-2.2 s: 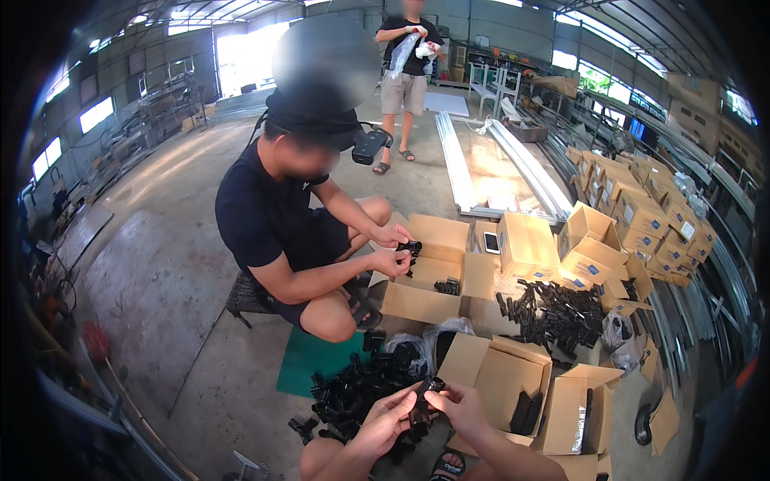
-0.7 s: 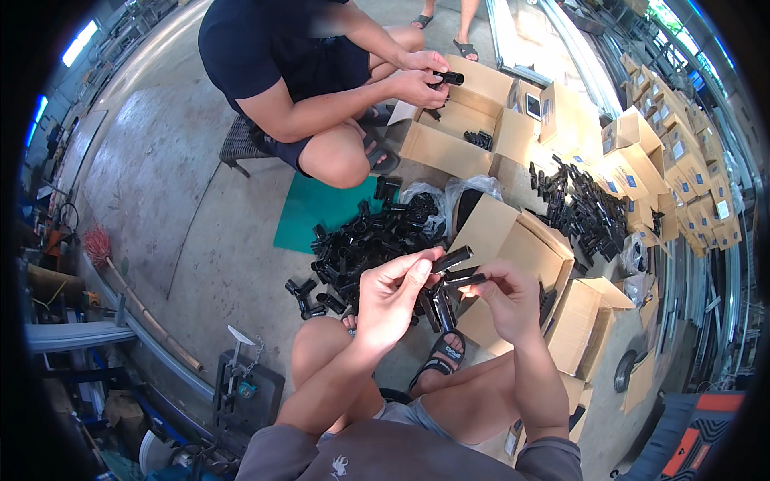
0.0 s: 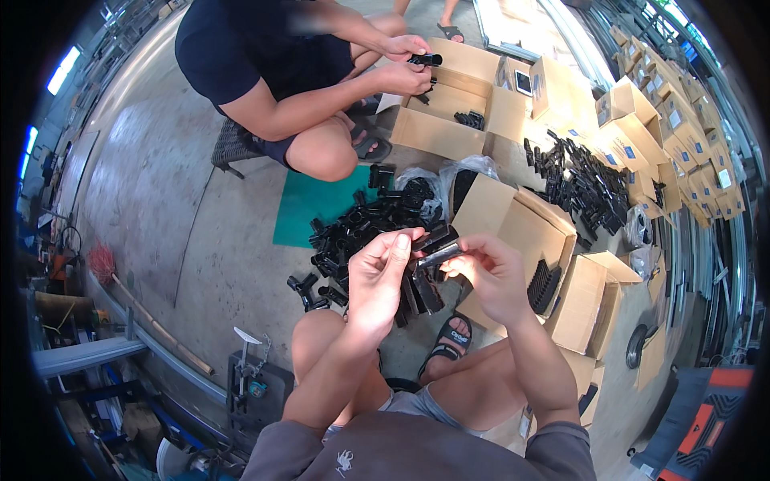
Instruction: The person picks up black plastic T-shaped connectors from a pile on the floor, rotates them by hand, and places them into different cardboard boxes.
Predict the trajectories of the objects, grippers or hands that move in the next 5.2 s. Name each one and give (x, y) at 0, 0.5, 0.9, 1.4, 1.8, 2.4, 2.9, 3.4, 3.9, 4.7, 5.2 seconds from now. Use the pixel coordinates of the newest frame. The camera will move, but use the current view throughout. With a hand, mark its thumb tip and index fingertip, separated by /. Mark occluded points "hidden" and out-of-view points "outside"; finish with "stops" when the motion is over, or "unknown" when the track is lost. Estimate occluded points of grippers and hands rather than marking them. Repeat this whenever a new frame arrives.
black plastic T-shaped connector: (427, 265) (428, 259) (433, 264) (435, 259) (425, 268) (426, 267) (434, 267) (412, 264) (366, 228) (368, 224) (367, 219)
left hand: (406, 238)/(420, 229) (408, 236)/(428, 230) (414, 241)/(432, 237) (427, 270)/(426, 246) (413, 264)/(413, 248) (408, 265)/(413, 245) (425, 280)/(421, 253) (405, 265)/(401, 247) (354, 237)/(348, 220) (366, 233)/(361, 217) (366, 232)/(362, 213)
right hand: (457, 257)/(452, 247) (457, 251)/(453, 243) (455, 252)/(451, 242) (451, 258)/(449, 247) (442, 264)/(442, 256) (441, 264)/(441, 254) (447, 267)/(447, 255) (453, 220)/(446, 203) (412, 203)/(413, 203) (415, 207)/(415, 209) (420, 209)/(421, 208)

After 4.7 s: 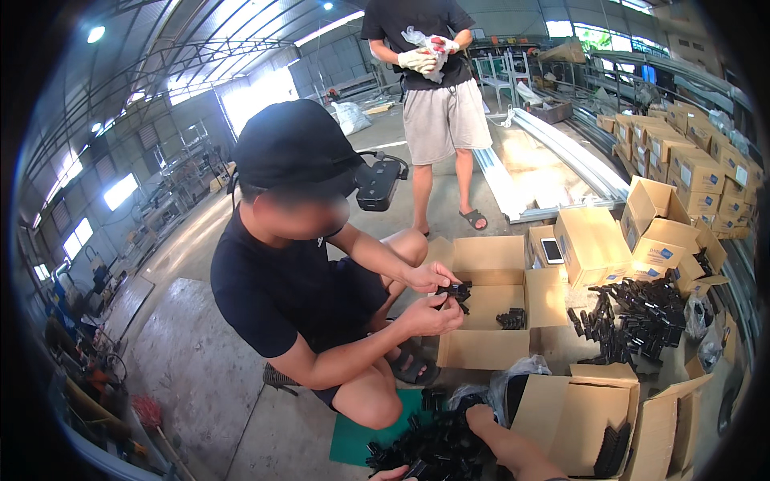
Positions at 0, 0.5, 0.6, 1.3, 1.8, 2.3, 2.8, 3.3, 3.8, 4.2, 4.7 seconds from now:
black plastic T-shaped connector: (415, 471) (412, 474) (407, 473) outside outside outside outside outside outside stops
left hand: (413, 480)/(408, 465) outside/(407, 468) outside/(405, 468) outside/(426, 464) outside/(446, 480) outside/(458, 473) outside/(458, 475) outside stops
right hand: (474, 415)/(475, 416) (479, 415)/(481, 414) (479, 414)/(480, 411) outside/(484, 471) outside outside outside outside stops

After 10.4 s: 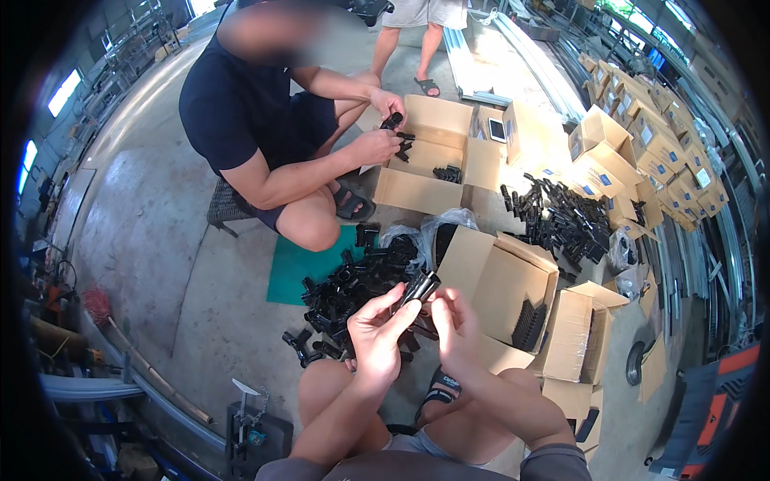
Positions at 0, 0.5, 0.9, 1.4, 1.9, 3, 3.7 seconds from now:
black plastic T-shaped connector: (417, 295) (409, 294) (484, 305) (524, 310) (524, 317) hidden hidden
black plastic T-shaped connector: hidden hidden hidden hidden hidden (399, 300) (455, 317)
left hand: (412, 310)/(403, 287) (401, 302)/(394, 283) (342, 285)/(323, 259) (410, 366)/(418, 332) (427, 376)/(435, 348) (415, 309)/(399, 325) (454, 330)/(443, 323)
right hand: (434, 301)/(426, 300) (421, 313)/(419, 302) (493, 274)/(490, 266) (525, 306)/(531, 304) (528, 302)/(531, 305) (491, 227)/(485, 240) (502, 357)/(499, 358)

